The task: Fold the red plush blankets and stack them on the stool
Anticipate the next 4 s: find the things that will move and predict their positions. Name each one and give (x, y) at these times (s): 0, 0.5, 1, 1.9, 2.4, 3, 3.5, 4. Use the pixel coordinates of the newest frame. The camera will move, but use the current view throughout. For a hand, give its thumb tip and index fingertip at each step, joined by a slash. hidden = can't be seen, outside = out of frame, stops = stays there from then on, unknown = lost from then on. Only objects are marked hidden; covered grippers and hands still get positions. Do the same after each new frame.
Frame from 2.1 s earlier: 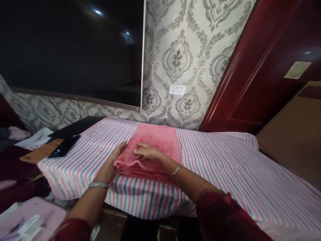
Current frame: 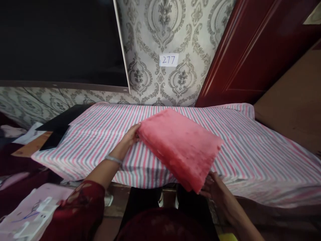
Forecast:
red plush blanket: (180, 146) (178, 146) (169, 102) (156, 132) stops
left hand: (143, 123)/(143, 127) (145, 127)/(145, 125) (126, 91)/(124, 89) (123, 135)/(123, 137) (123, 135)/(121, 141) (121, 136)/(119, 140) (117, 135)/(116, 143) (122, 140)/(117, 142)
right hand: (213, 170)/(201, 172) (211, 159)/(205, 151) (209, 99)/(207, 97) (192, 137)/(187, 138) (191, 146)/(193, 147) (193, 146)/(190, 143) (196, 148)/(195, 147) (193, 150)/(191, 149)

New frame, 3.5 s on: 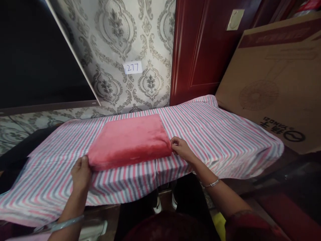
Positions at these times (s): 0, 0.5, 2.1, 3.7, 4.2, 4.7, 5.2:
left hand: (89, 156)/(89, 165) (95, 160)/(92, 163) unknown
right hand: (171, 147)/(171, 146) (169, 150)/(167, 149) (158, 128)/(159, 131) (158, 123)/(158, 122) (167, 150)/(166, 150) (170, 148)/(171, 151) (165, 146)/(167, 145)

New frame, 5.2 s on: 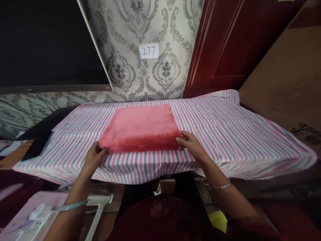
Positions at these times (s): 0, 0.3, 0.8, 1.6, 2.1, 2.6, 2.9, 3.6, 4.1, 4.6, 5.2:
left hand: (110, 147)/(104, 144) (109, 149)/(104, 152) (111, 148)/(109, 148) (103, 144)/(102, 148) (101, 130)/(102, 127) (137, 109)/(133, 105) (134, 112)/(132, 111) (133, 112)/(130, 110) (145, 121)/(143, 114) (146, 123)/(144, 115) (136, 125)/(135, 118)
right hand: (174, 138)/(176, 138) (176, 137)/(177, 138) (175, 146)/(178, 144) (171, 146)/(174, 143) (181, 128)/(180, 122) (147, 107)/(150, 106) (150, 111)/(153, 113) (150, 110)/(152, 111) (146, 117)/(145, 112) (147, 119)/(146, 114) (148, 125)/(147, 118)

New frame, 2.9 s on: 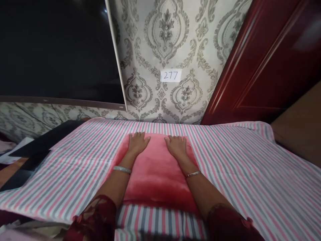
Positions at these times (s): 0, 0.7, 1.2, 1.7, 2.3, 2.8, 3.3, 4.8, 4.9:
left hand: (148, 137)/(144, 134) (146, 137)/(143, 133) (160, 152)/(158, 141) (161, 154)/(159, 143) (150, 158)/(148, 147) (142, 177)/(140, 158) (142, 177)/(139, 158) (147, 152)/(141, 141) (145, 151)/(141, 141)
right hand: (166, 138)/(168, 139) (167, 137)/(169, 137) (162, 147)/(161, 139) (163, 149)/(161, 141) (165, 160)/(164, 149) (163, 187)/(161, 168) (181, 171)/(179, 158) (174, 145)/(176, 141) (174, 144)/(176, 140)

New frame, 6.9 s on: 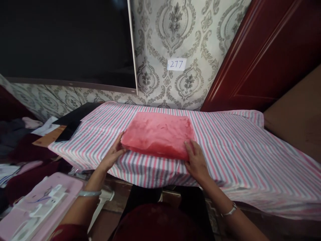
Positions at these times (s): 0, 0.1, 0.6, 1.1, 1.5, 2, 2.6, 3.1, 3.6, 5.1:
red plush blanket: (160, 135) (160, 134) (167, 111) (161, 145) stops
left hand: (129, 147)/(126, 132) (129, 151)/(128, 134) (125, 103)/(124, 98) (138, 111)/(136, 106) (152, 127)/(149, 120) (151, 128)/(148, 121) (148, 125)/(142, 120) (151, 126)/(149, 122) (164, 163)/(171, 149) (157, 128)/(154, 121)
right hand: (188, 158)/(185, 141) (188, 158)/(184, 141) (215, 109)/(213, 94) (193, 112)/(194, 108) (173, 127)/(176, 121) (173, 129)/(177, 123) (172, 122)/(174, 119) (172, 123)/(170, 117) (158, 130)/(155, 123) (167, 127)/(169, 121)

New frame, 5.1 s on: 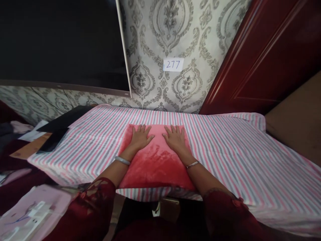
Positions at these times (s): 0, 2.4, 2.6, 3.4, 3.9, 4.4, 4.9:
red plush blanket: (157, 157) (145, 148) (146, 147) (147, 148) (146, 148) (143, 148) (150, 145)
right hand: (163, 133)/(166, 126) (173, 144)/(175, 137) (174, 144)/(178, 137) (176, 160)/(183, 145) (177, 163)/(178, 148) (180, 163)/(176, 152) (181, 162)/(177, 150)

